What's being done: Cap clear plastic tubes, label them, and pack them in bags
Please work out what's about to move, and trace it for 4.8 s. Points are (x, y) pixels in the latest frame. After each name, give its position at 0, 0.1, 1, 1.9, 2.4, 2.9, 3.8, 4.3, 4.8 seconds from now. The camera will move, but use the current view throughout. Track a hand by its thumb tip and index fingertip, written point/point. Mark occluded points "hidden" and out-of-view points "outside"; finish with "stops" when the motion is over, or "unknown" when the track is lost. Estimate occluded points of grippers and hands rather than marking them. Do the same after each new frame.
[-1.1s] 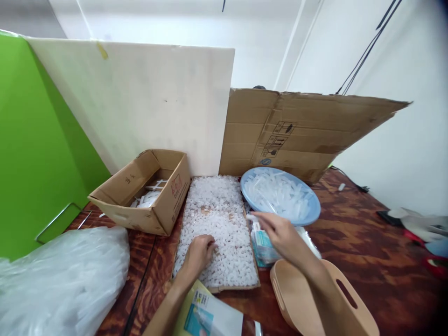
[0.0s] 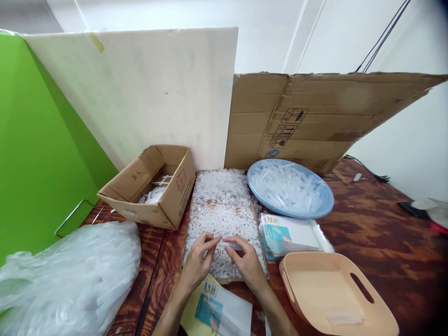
clear plastic tube: (229, 243) (228, 244) (224, 249) (215, 226) (215, 214) (215, 205) (231, 242) (228, 260) (231, 272)
small white cap: hidden hidden hidden hidden hidden (208, 205) (215, 239) (212, 259) hidden
left hand: (215, 245)/(225, 236) (214, 246)/(225, 237) (212, 245)/(210, 243) (191, 238)/(189, 231) (179, 238)/(182, 234) (206, 206)/(207, 207) (214, 237)/(214, 236) (214, 252)/(216, 257) (226, 273)/(229, 288)
right hand: (226, 244)/(222, 241) (225, 245)/(222, 242) (221, 248)/(219, 248) (206, 222)/(207, 224) (210, 206)/(211, 201) (213, 202)/(215, 201) (232, 242)/(231, 241) (228, 256)/(226, 258) (233, 272)/(231, 274)

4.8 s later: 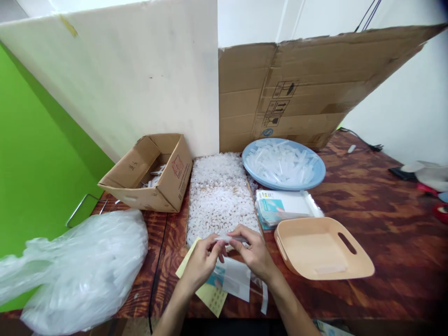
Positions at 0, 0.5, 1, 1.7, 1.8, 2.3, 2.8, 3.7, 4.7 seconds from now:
clear bag with teal and white card: (231, 277) (231, 277) (230, 279) (229, 258) (229, 257) (222, 254) (226, 249) (225, 249) (232, 237)
clear plastic tube: (228, 240) (242, 262) (285, 249) (273, 228) (260, 225) (234, 228) hidden hidden hidden
left hand: (224, 241)/(228, 253) (233, 262)/(235, 275) (231, 261)/(231, 258) (222, 244)/(222, 248) (221, 240)/(221, 244) (216, 231)/(217, 236) (219, 228)/(221, 231) (219, 229)/(221, 234) (217, 238)/(222, 249)
right hand: (230, 239)/(229, 241) (242, 262)/(241, 264) (276, 249)/(276, 246) (274, 225)/(285, 222) (261, 224)/(271, 223) (235, 231)/(225, 238) (248, 222)/(232, 237) (244, 224)/(232, 235) (241, 223)/(243, 216)

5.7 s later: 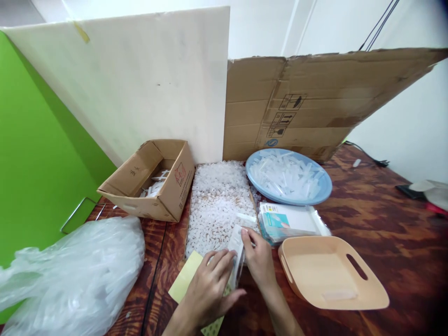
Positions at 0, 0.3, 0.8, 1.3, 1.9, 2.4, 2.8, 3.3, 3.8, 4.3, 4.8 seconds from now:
clear bag with teal and white card: (237, 252) (242, 271) (236, 270) (237, 270) (237, 270) (239, 268) (238, 267) (240, 269) (241, 277) (238, 280) (241, 278)
left hand: (239, 284)/(239, 260) (231, 249)/(238, 240) (229, 237)/(234, 233) (228, 242)/(233, 239) (223, 236)/(225, 240) (231, 240)/(237, 237) (230, 245)/(236, 240) (228, 244)/(235, 243) (228, 244)/(230, 246) (227, 239)/(225, 244) (233, 243)/(233, 237)
right hand: (243, 230)/(238, 228) (241, 237)/(235, 229) (235, 243)/(225, 233) (236, 246)/(223, 239) (237, 245)/(225, 232) (236, 245)/(225, 241) (239, 247)/(226, 243) (238, 248)/(227, 244) (237, 247)/(225, 239) (237, 243)/(226, 238) (238, 241)/(227, 233)

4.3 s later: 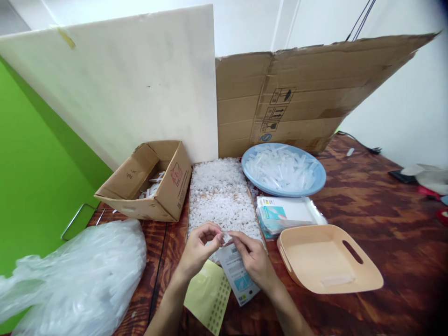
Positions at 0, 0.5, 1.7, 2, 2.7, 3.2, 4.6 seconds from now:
clear bag with teal and white card: (237, 273) (239, 270) (256, 252) (230, 239) (219, 229) (219, 231) (222, 255)
left hand: (223, 234)/(222, 239) (230, 237)/(230, 231) (129, 175)/(129, 181) (222, 241)/(221, 225) (212, 227)/(210, 223) (209, 249)/(212, 247) (217, 279)/(215, 286)
right hand: (234, 237)/(224, 234) (235, 235)/(225, 229) (259, 221)/(253, 215) (244, 219)/(240, 216) (235, 223)/(233, 225) (236, 245)/(235, 245) (237, 273)/(241, 282)

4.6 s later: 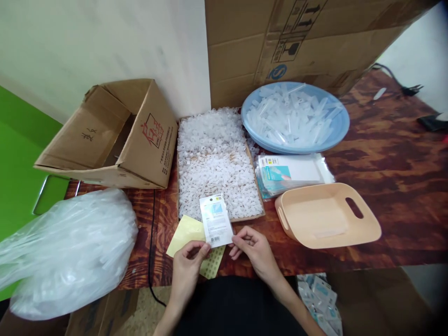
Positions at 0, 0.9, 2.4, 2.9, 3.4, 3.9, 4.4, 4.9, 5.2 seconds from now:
clear bag with teal and white card: (216, 220) (211, 225) (312, 279) hidden hidden hidden hidden hidden hidden
clear plastic tube: (329, 232) (329, 232) (329, 232) (329, 232) (323, 227) (342, 196) (328, 185) (274, 177) (259, 184)
clear bag with teal and white card: hidden hidden (291, 172) (291, 172) (291, 172) (290, 172) (265, 171) (226, 187) (221, 189)
left hand: (211, 243)/(210, 247) (204, 240)/(207, 255) (254, 260)/(274, 289) (215, 204)/(217, 200) (212, 200)/(216, 199) (257, 169)/(255, 169) (235, 168)/(232, 170) (208, 187)/(207, 187) (206, 189)/(205, 186)
right hand: (232, 238)/(236, 243) (226, 230)/(233, 243) (320, 258)/(301, 241) (343, 202)/(333, 198) (324, 223)/(333, 226) (340, 194)/(351, 177) (333, 179)/(345, 170) (278, 175)/(284, 174) (268, 182)/(276, 180)

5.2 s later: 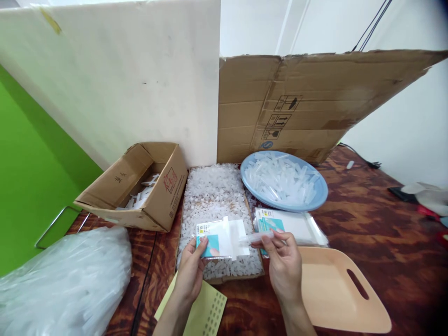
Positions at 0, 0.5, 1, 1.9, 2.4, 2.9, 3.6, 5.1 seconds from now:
clear plastic tube: (255, 238) (262, 238) (257, 241) (250, 252) hidden hidden hidden hidden
clear bag with teal and white card: (221, 239) (219, 241) (220, 242) (228, 250) (232, 263) (231, 264) (229, 309) (229, 309)
clear plastic tube: hidden hidden hidden hidden hidden hidden (271, 187) (230, 250)
left hand: (208, 238)/(207, 235) (203, 239)/(202, 239) (202, 239)/(201, 237) (213, 251)/(212, 243) (221, 266)/(220, 261) (220, 264)/(218, 262) (218, 243)/(221, 239) (213, 239)/(214, 243)
right hand: (262, 237)/(270, 236) (267, 238)/(276, 239) (259, 242)/(267, 242) (250, 246)/(245, 236) (245, 270)/(242, 260) (246, 264)/(239, 256) (262, 184)/(264, 181) (225, 247)/(224, 246)

